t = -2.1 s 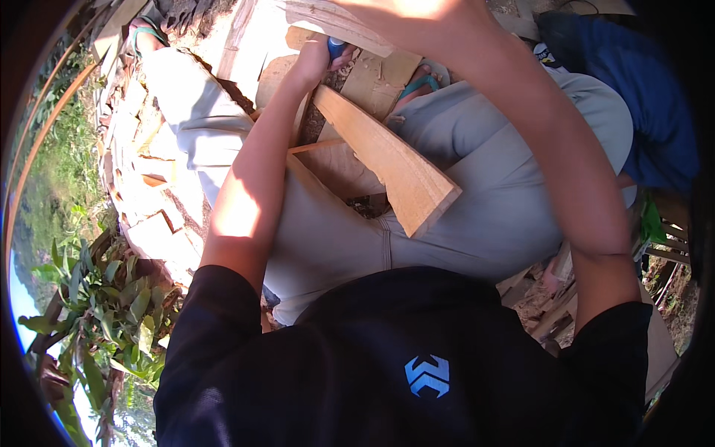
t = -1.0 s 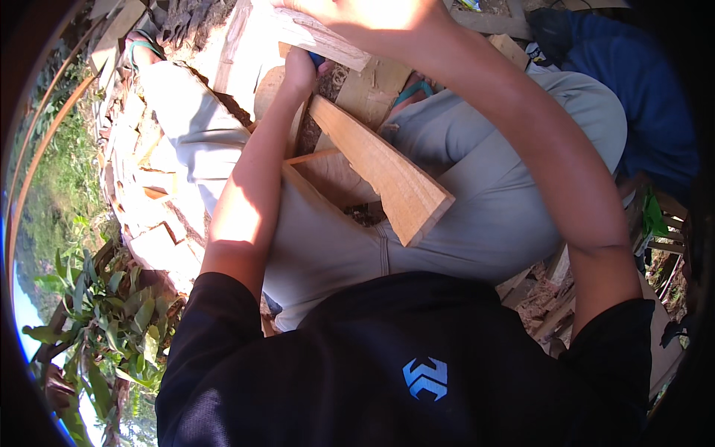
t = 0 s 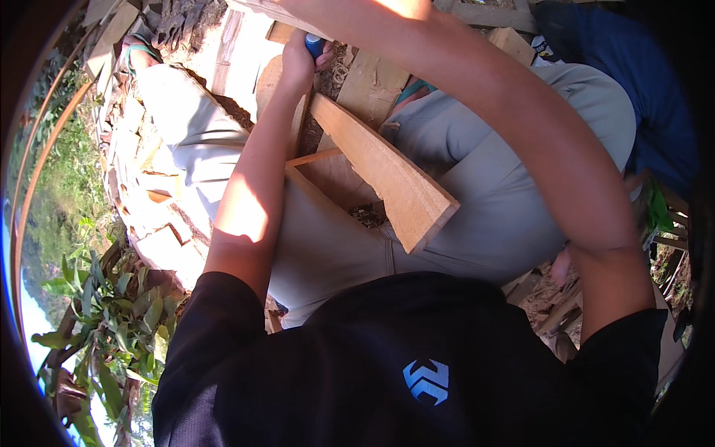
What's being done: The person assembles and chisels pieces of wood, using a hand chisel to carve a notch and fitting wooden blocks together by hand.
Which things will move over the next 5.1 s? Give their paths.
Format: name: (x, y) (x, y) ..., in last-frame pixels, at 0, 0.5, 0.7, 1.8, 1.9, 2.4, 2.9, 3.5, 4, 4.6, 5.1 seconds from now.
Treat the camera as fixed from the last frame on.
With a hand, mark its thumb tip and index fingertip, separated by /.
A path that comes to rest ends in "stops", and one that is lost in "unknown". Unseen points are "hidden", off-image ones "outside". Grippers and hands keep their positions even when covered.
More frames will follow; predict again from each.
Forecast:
blue-handled chisel: (314, 47) (303, 48) (303, 56) (322, 59) (313, 54) (243, 59) (120, 105) hidden hidden hidden hidden
long notched wooden plank: (389, 171) (389, 171) (389, 171) (389, 171) (389, 171) (389, 171) (407, 160) hidden hidden hidden hidden
short thick wooden block: (279, 15) outside (290, 22) (299, 21) outside (374, 35) (389, 44) stops
left hand: (309, 28)/(324, 44) (301, 30)/(317, 49) (300, 29)/(317, 42) (317, 32)/(336, 49) (308, 29)/(327, 48) (207, 38)/(227, 49) (93, 85)/(119, 86) unknown
right hand: (284, 30)/(270, 6) outside outside outside outside (358, 14)/outside (374, 148)/(360, 106) (424, 135)/outside unknown

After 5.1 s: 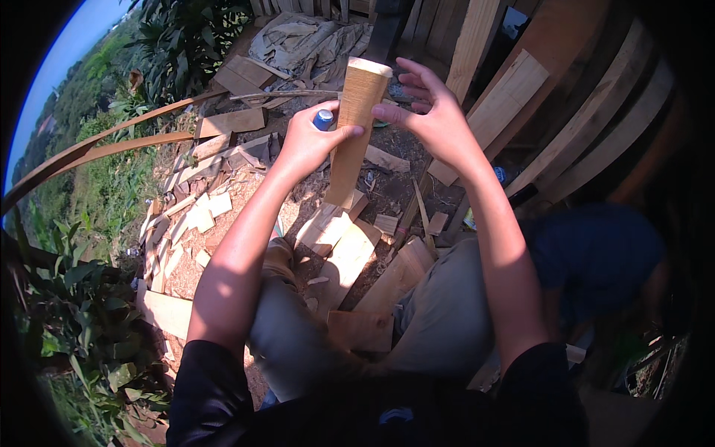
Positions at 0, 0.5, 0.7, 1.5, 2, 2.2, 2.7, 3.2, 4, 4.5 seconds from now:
blue-handled chisel: (323, 121) (328, 138) (333, 138) (329, 134) (329, 135) (329, 137) (327, 137) (323, 135) (321, 133) (353, 146)
long notched wooden plank: (352, 134) (368, 156) (372, 155) (364, 152) (366, 151) (367, 154) (366, 155) (360, 151) (352, 151) (344, 195)
left hand: (360, 130)/(352, 111) (364, 153)/(362, 137) (367, 153)/(366, 135) (363, 146)/(364, 127) (362, 145)/(363, 124) (362, 150)/(366, 127) (361, 151)/(360, 135) (357, 146)/(355, 131) (354, 144)/(350, 119) (377, 169)/(361, 152)
right hand: (379, 117)/(397, 71) (385, 107)/(380, 106) (395, 111)/(387, 106) (387, 130)/(384, 88) (389, 117)/(387, 91) (382, 125)/(382, 103) (380, 135)/(377, 104) (377, 128)/(376, 99) (386, 112)/(392, 77) (390, 142)/(394, 127)

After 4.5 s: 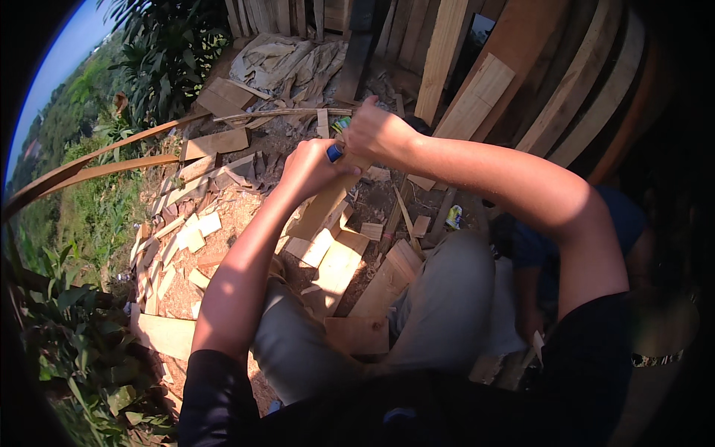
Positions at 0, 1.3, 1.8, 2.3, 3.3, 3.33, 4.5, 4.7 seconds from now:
blue-handled chisel: (334, 154) (307, 145) (258, 136) (270, 133) (269, 131) (268, 130) (263, 155) (270, 153)
long notched wooden plank: (330, 196) (342, 151) (306, 94) (286, 123) (298, 132) (297, 132) (357, 112) (367, 118)
left hand: (357, 173)/(341, 159) (330, 149)/(325, 135) (278, 112)/(260, 114) (302, 115)/(288, 121) (289, 107)/(284, 118) (289, 107)/(284, 117) (292, 119)/(277, 113) (292, 114)/(286, 116)
right hand: (366, 147)/(370, 134) (393, 167)/(393, 147) (351, 170)/(349, 155) (332, 195)/(324, 174) (333, 173)/(321, 180) (335, 169)/(321, 179) (349, 157)/(352, 151) (356, 162)/(356, 155)

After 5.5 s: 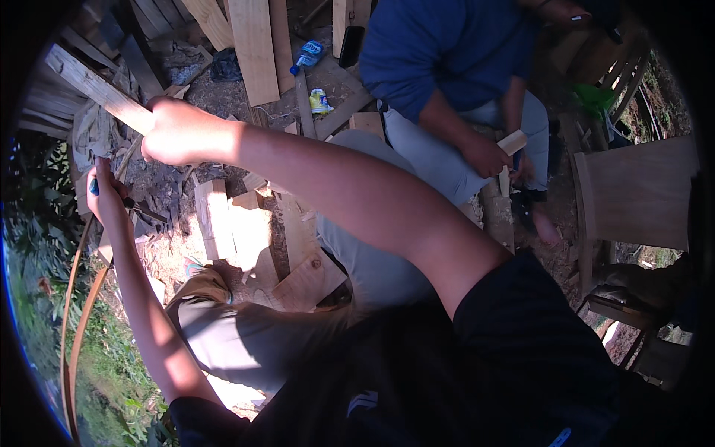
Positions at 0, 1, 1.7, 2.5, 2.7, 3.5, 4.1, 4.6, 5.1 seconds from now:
blue-handled chisel: (116, 198) (74, 252) (90, 256) (161, 244) (181, 229) (141, 249) (134, 275) (148, 265) (150, 260)
long notched wooden plank: (114, 101) (142, 101) (147, 111) (144, 120) (166, 103) (149, 119) (128, 170) (182, 183) (217, 178)
left hand: (100, 160)/(109, 162) (53, 221)/(62, 221) (79, 227)/(87, 230) (173, 243)/(170, 230) (196, 227)/(194, 208) (148, 237)/(148, 231) (130, 250)/(129, 243) (147, 243)/(147, 234) (150, 237)/(150, 230)
right hand: (154, 146)/(156, 141) (135, 163)/(136, 163) (157, 171)/(161, 177) (154, 170)/(161, 155) (176, 155)/(181, 146) (192, 151)/(192, 126) (217, 121)/(215, 109) (251, 129)/(249, 121) (258, 148)/(243, 131)

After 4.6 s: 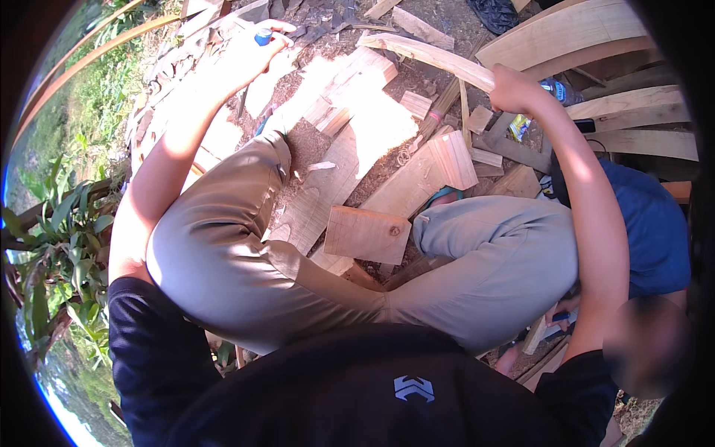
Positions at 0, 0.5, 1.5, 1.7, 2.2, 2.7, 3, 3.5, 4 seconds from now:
blue-handled chisel: (256, 58) (266, 57) (248, 95) (240, 97) (258, 47) (262, 45) (298, 42) (267, 36) (280, 45)
long notched wooden plank: (438, 58) (441, 87) (430, 97) (430, 97) (430, 97) (451, 112) (446, 96) stops
wide scarred wooden board: (350, 89) (350, 89) (336, 87) (329, 84) (381, 157) (380, 155) (378, 159) (367, 158) (383, 156)
left hand: (287, 38)/(294, 29) (299, 37)/(304, 31) (297, 32)/(300, 26) (293, 31)/(295, 26) (293, 25)/(295, 19) (293, 25)/(300, 16) (324, 21)/(327, 16) (296, 20)/(299, 14) (315, 30)/(318, 24)
right hand: (500, 96)/(498, 83) (463, 97)/(468, 71) (363, 56)/(365, 45) (371, 42)/(368, 34) (401, 108)/(387, 101) (419, 89)/(415, 84) (380, 130)/(382, 126) (371, 124)/(377, 113) (395, 70)/(397, 44)

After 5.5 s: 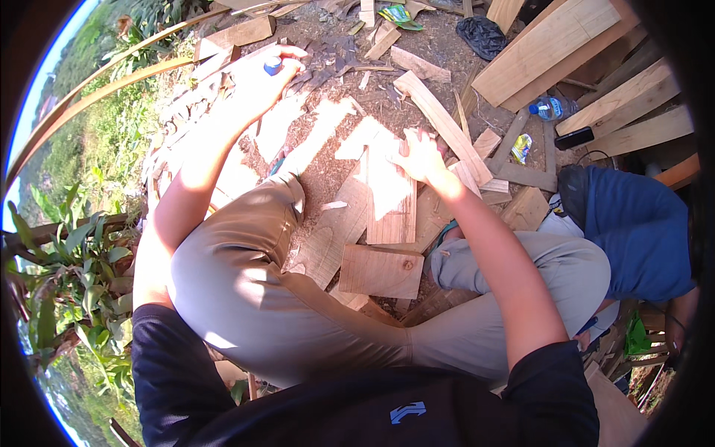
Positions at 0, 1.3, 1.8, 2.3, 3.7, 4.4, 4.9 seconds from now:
blue-handled chisel: (267, 80) (273, 91) (271, 91) (255, 83) (256, 83) (224, 67) (280, 36)
left hand: (292, 65)/(297, 56) (294, 92)/(299, 84) (292, 88)/(296, 79) (270, 79)/(272, 68) (268, 83)/(276, 64) (237, 54)/(242, 33) (292, 25)/(295, 18)
right hand: (385, 157)/(405, 128) (378, 163)/(389, 151) (377, 163)/(389, 150) (375, 164)/(388, 148) (376, 163)/(389, 151) (376, 156)/(389, 143) (373, 37)/(375, 33)

